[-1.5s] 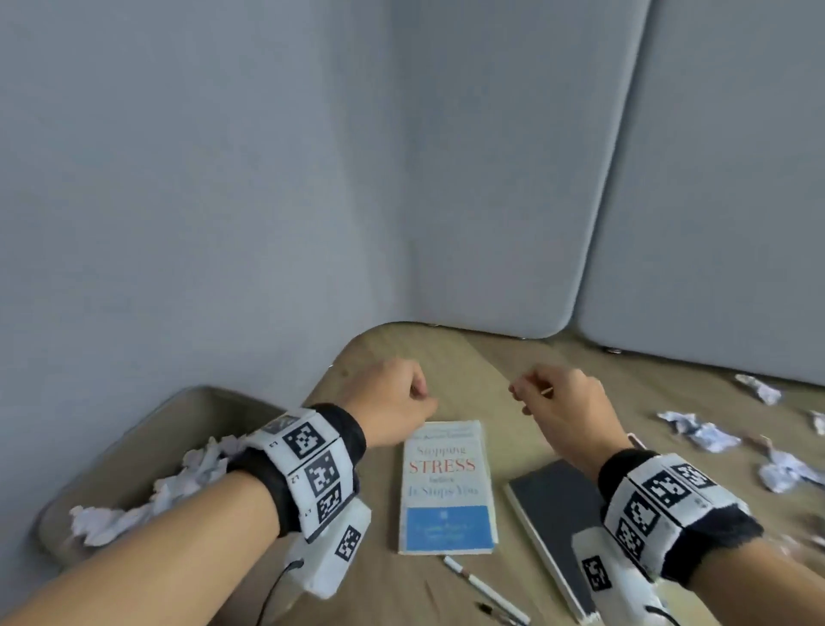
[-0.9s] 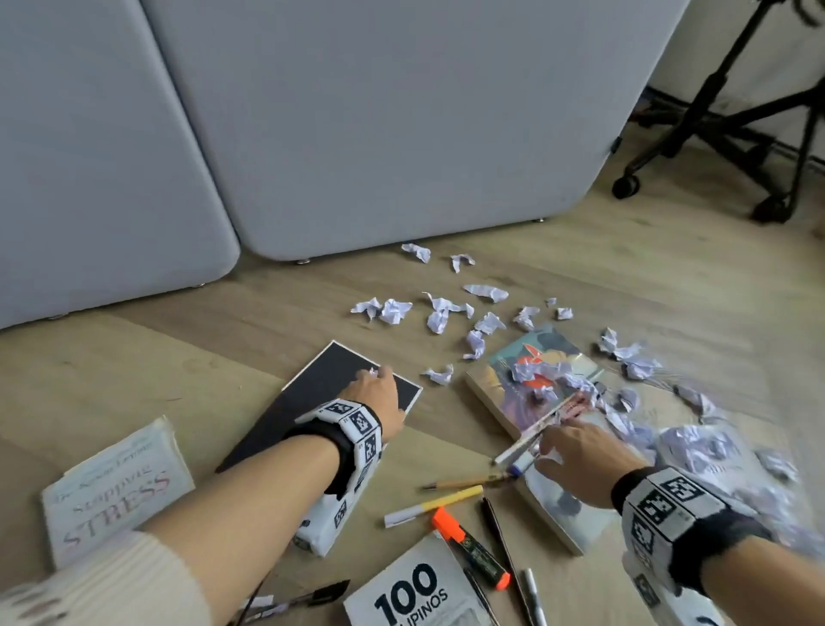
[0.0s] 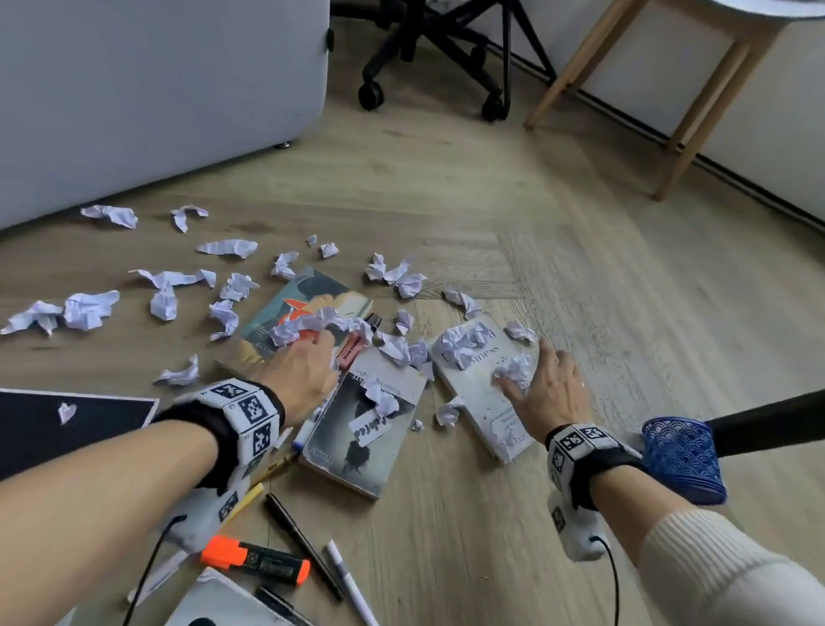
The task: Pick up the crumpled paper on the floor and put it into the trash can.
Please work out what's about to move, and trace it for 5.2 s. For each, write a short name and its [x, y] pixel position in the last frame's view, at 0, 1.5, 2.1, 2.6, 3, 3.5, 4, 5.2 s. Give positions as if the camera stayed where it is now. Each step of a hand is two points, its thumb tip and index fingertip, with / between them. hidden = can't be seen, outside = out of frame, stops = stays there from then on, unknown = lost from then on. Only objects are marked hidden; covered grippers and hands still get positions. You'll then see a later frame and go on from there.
bunch of crumpled white paper: [402, 350] [402, 350] [402, 350] [404, 362] [403, 366] [382, 392] [358, 422] [313, 312]
bunch of crumpled white paper: [516, 370] [582, 389] [572, 388] [575, 414] [578, 437] [578, 437] [496, 478] [366, 335]
left hand: [327, 361]/[321, 358] [450, 423]/[451, 428] [403, 377]/[409, 345] [417, 384]/[391, 381] [415, 387]/[418, 364] [411, 370]/[400, 376] [389, 478]/[364, 448] [315, 338]/[327, 297]
right hand: [502, 378]/[542, 342] [601, 397]/[606, 403] [566, 391]/[575, 394] [483, 319]/[482, 297] [445, 377]/[459, 374] [571, 441]/[581, 439] [494, 489]/[491, 477] [334, 335]/[334, 312]

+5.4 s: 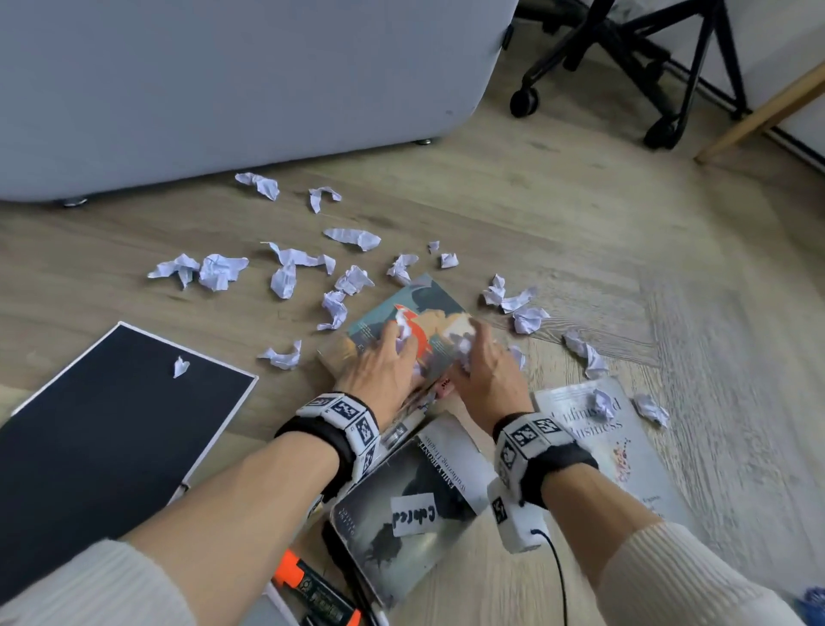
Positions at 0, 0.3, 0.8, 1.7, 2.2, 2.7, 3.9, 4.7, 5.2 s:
bunch of crumpled white paper: [402, 330] [411, 341] [427, 358] [44, 369] hidden hidden hidden hidden hidden
bunch of crumpled white paper: [464, 343] [504, 363] [488, 383] [212, 340] hidden hidden hidden hidden hidden
left hand: [414, 370]/[406, 345] [414, 364]/[406, 364] [450, 394]/[454, 368] [130, 343]/[95, 355] unknown
right hand: [452, 358]/[464, 332] [499, 366]/[525, 342] [482, 384]/[498, 388] [251, 344]/[301, 352] unknown

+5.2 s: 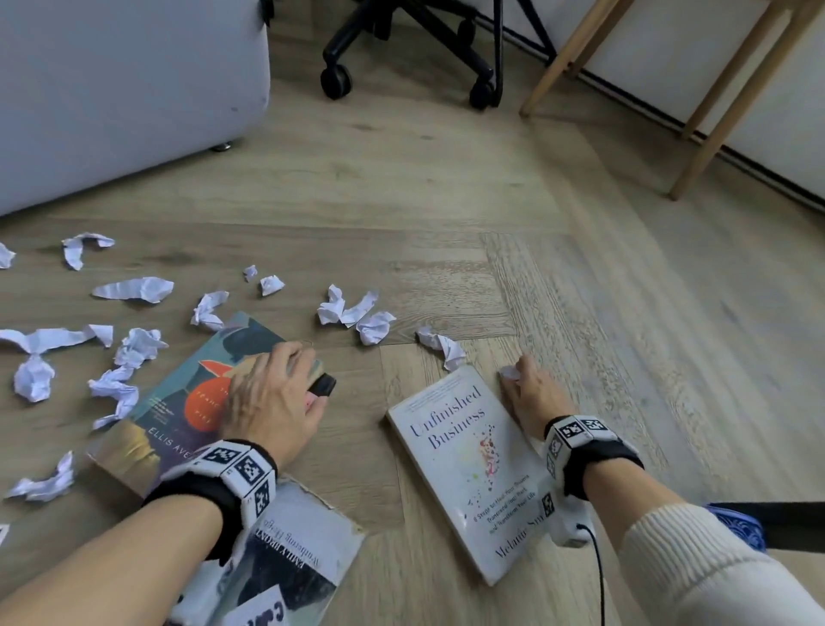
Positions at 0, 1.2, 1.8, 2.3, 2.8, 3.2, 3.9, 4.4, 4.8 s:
bunch of crumpled white paper: [356, 315] [320, 313] [262, 313] [208, 312] [147, 313] [41, 412] [76, 458] [26, 330] [75, 311]
bunch of crumpled white paper: [125, 374] [125, 374] [105, 375] [55, 400] outside outside hidden hidden hidden
left hand: [322, 408]/[311, 367] [295, 387]/[301, 358] [143, 392]/[125, 366] [22, 407]/outside outside/[2, 450] outside outside outside outside
right hand: [506, 374]/[517, 380] [301, 328]/[315, 313] [342, 332]/[335, 324] [182, 325]/[208, 295] [134, 326]/[160, 330] [12, 420]/[35, 398] [51, 490]/[44, 481] [6, 355]/[13, 343] [57, 340]/[55, 325]

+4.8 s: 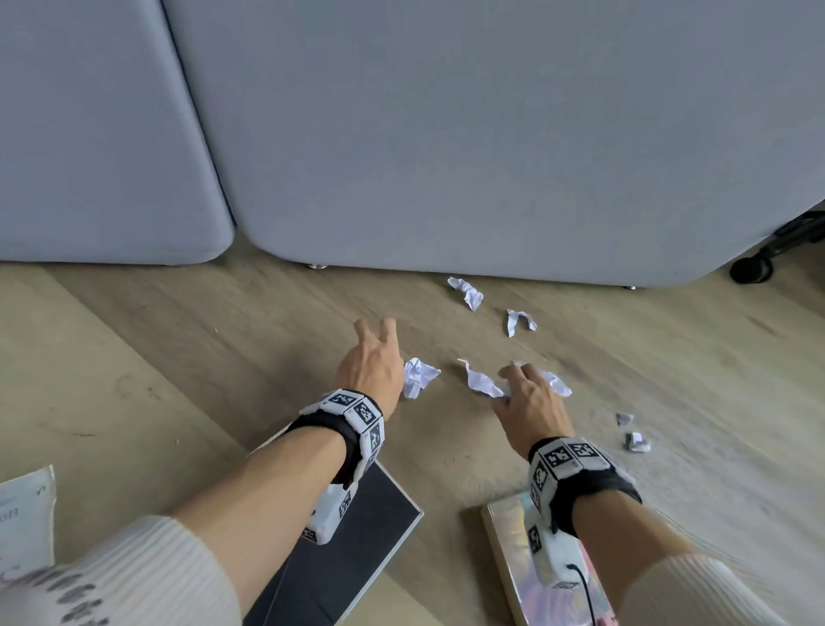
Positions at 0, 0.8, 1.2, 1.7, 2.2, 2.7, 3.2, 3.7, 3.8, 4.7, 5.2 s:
bunch of crumpled white paper: [516, 381] [533, 390] [645, 405] [620, 426] [535, 323] [494, 324] [455, 331] [446, 464] [463, 494] hidden hidden
left hand: [387, 353]/[384, 333] [426, 407]/[432, 406] [476, 411]/[445, 389] [476, 411]/[444, 387] [380, 412]/[339, 366] [380, 412]/[339, 368] [379, 413]/[339, 369] [368, 403]/[336, 371] [342, 401]/[326, 383] unknown
right hand: [504, 400]/[501, 384] [527, 400]/[534, 384] [639, 409]/[644, 392] [619, 426]/[623, 421] [531, 323]/[535, 299] [492, 314]/[493, 305] [454, 323]/[455, 310] [440, 474]/[445, 468] [459, 503]/[464, 499] unknown

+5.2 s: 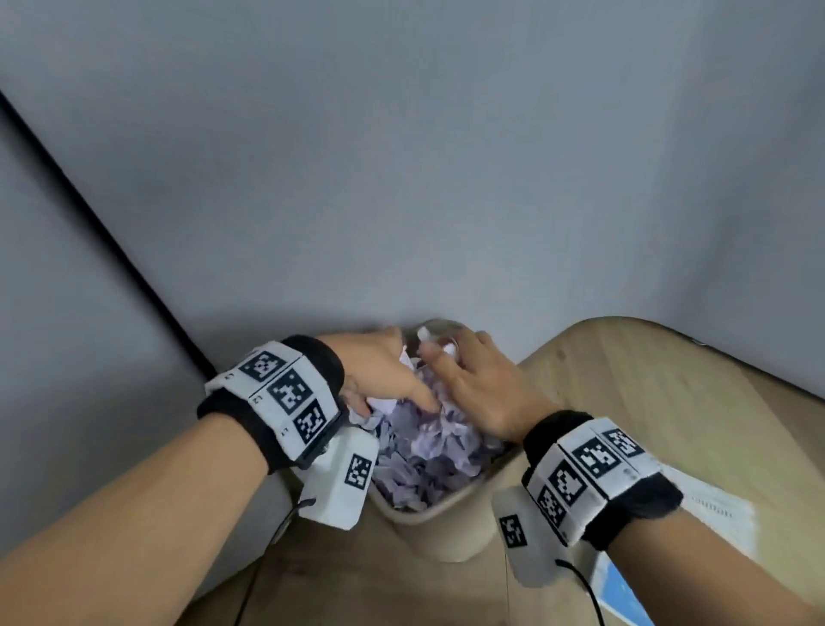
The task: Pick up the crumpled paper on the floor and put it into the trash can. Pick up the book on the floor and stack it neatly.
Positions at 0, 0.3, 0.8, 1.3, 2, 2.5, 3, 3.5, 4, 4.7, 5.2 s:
bunch of crumpled white paper: [438, 355] [456, 384] hidden hidden hidden hidden hidden hidden hidden hidden hidden
bunch of crumpled white paper: [402, 381] [422, 409] hidden hidden hidden hidden hidden hidden hidden hidden hidden
left hand: [440, 406]/[413, 362] [410, 366]/[410, 362] [778, 429]/[751, 423] outside outside outside outside outside outside outside outside
right hand: [427, 343]/[436, 339] [494, 351]/[474, 339] [823, 467]/[796, 463] outside outside unknown

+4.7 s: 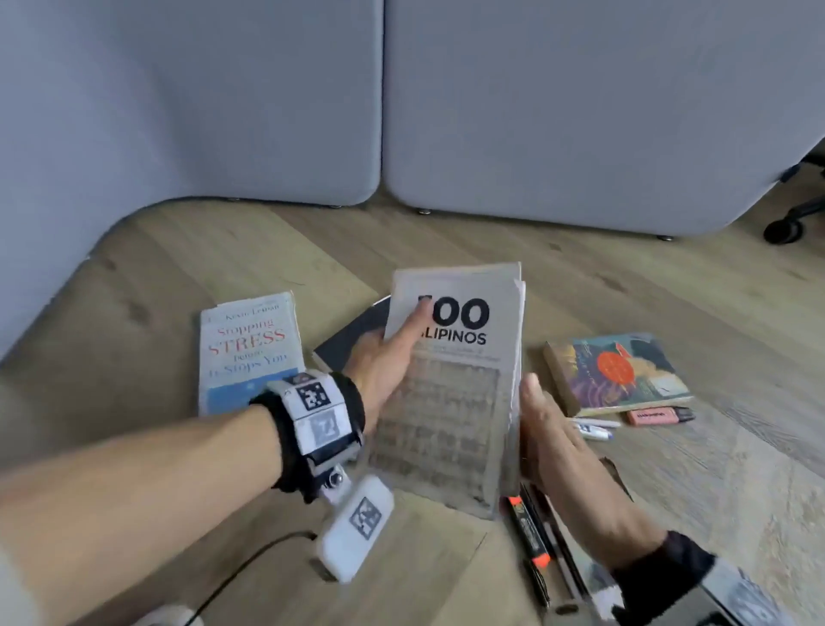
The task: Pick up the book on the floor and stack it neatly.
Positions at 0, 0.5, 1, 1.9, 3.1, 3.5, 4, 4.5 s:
white 100 Filipinos book: [449, 387] [293, 403] [286, 459] [262, 395] [139, 423] [156, 395] [250, 414] [238, 412]
white Unfinished Business book: [520, 348] [244, 326] [236, 393] hidden [46, 375] [83, 316] hidden hidden
white and blue Stopping Stress book: [249, 352] [249, 352] [249, 352] [261, 333] [176, 366] [198, 310] hidden hidden
black book with white edges: [355, 336] [355, 336] [355, 336] [355, 336] [355, 336] [355, 336] [375, 340] [414, 325]
left hand: [438, 306]/[443, 347] [296, 395]/[273, 353] [285, 484]/[280, 443] [239, 362]/[237, 356] [173, 444]/[156, 400] [189, 395]/[175, 372] [276, 400]/[275, 391] [256, 394]/[261, 399]
right hand: [519, 393]/[486, 395] [321, 437]/[336, 405] [306, 484]/[315, 442] [322, 394]/[325, 382] [161, 437]/[189, 382] [193, 396]/[214, 350] [404, 365]/[419, 388] [500, 332]/[482, 343]

